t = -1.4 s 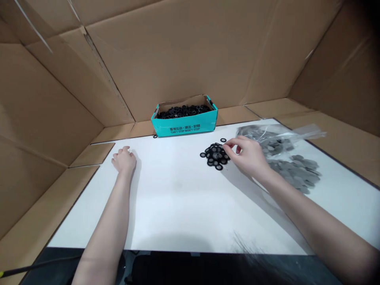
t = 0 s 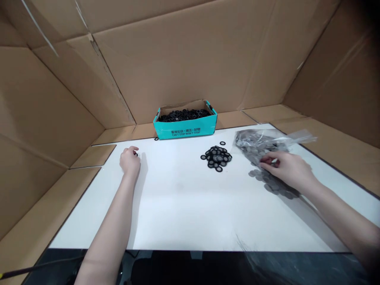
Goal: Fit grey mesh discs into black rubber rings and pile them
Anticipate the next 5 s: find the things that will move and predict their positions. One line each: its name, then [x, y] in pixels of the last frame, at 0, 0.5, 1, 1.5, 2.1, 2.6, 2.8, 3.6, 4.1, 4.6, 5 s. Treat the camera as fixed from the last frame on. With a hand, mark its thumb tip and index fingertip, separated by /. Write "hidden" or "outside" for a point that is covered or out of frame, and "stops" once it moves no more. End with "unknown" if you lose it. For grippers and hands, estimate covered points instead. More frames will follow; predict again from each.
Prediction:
black rubber ring: [137, 154] [137, 154] [161, 149] [191, 162] [201, 169] stops
grey mesh disc: hidden [262, 160] [264, 157] [202, 162] [202, 170] stops
left hand: [133, 158]/[138, 151] [134, 157]/[139, 150] [161, 151]/[161, 144] [192, 164]/[190, 156] [204, 176]/[201, 165] [206, 178]/[203, 166] [205, 176]/[203, 167] [202, 171]/[201, 165] [200, 171]/[202, 164] [198, 171]/[198, 163] [195, 172]/[198, 169]
right hand: [261, 164]/[262, 164] [263, 162]/[267, 163] [264, 157]/[269, 158] [202, 161]/[208, 164] [203, 168]/[205, 172] [204, 168]/[210, 175] [204, 169]/[210, 176] [202, 170]/[206, 178] [202, 172]/[207, 178] stops

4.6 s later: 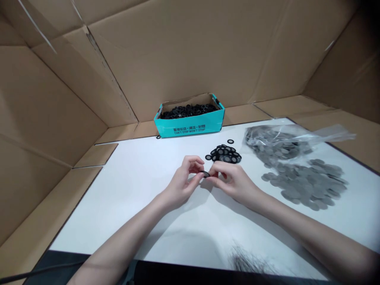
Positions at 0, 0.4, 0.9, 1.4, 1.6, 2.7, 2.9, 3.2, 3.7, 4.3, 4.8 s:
left hand: [202, 174]/[202, 165] [199, 176]/[202, 172] [199, 177]/[207, 175] [203, 177]/[206, 173] [201, 175]/[203, 173] [201, 178]/[202, 176] [201, 179]/[201, 176] [202, 181]/[202, 179] stops

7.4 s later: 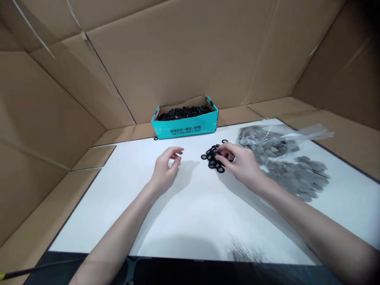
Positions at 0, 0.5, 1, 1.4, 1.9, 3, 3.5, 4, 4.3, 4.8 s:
black rubber ring: [156, 139] [156, 139] [156, 139] [157, 138] hidden [198, 173] [203, 172] [203, 175] [201, 174] [201, 171]
grey mesh disc: hidden hidden hidden hidden [262, 160] [204, 161] [203, 173] [202, 176] [201, 175] [200, 173]
left hand: [179, 158]/[184, 152] [164, 153]/[168, 149] [155, 146]/[156, 141] [155, 141]/[156, 140] [158, 143]/[159, 143] [200, 175]/[198, 171] [205, 179]/[201, 171] [203, 175]/[202, 171] stops
right hand: [217, 157]/[216, 154] [229, 147]/[226, 149] [276, 161]/[276, 162] [269, 164]/[267, 164] [264, 160]/[260, 157] [203, 161]/[205, 163] [203, 171]/[203, 170] [202, 173]/[205, 182] [202, 176]/[204, 182] [204, 177]/[206, 181]

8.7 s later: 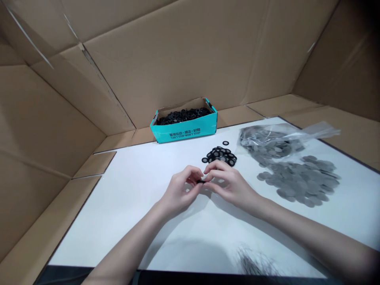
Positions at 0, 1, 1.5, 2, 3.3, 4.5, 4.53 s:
black rubber ring: [201, 181] [201, 181] [201, 182] [201, 181] [204, 184] [223, 156] [223, 155]
grey mesh disc: [201, 180] [201, 180] [201, 181] [201, 180] [205, 184] [223, 156] [223, 155]
left hand: [202, 184]/[201, 180] [201, 185]/[201, 181] [200, 186]/[203, 182] [201, 185]/[203, 179] [206, 188]/[212, 180] [177, 132]/[182, 126] [175, 128]/[180, 122]
right hand: [206, 181]/[208, 186] [206, 181]/[211, 187] [205, 182]/[206, 185] [206, 180]/[209, 186] [201, 183]/[204, 188] [223, 154]/[221, 155] [223, 154]/[221, 156]

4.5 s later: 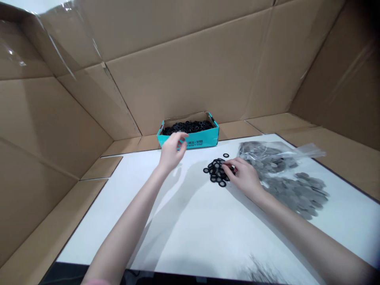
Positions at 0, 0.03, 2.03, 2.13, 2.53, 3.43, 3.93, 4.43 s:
handful of black rubber rings: hidden hidden hidden hidden [179, 128] [182, 125] [181, 119] [174, 112]
left hand: [183, 143]/[187, 138] [181, 139]/[185, 134] [189, 137]/[183, 126] [190, 137]/[182, 126] [189, 139]/[184, 127] [185, 132]/[184, 123] [185, 126]/[183, 119] [178, 120]/[177, 113]

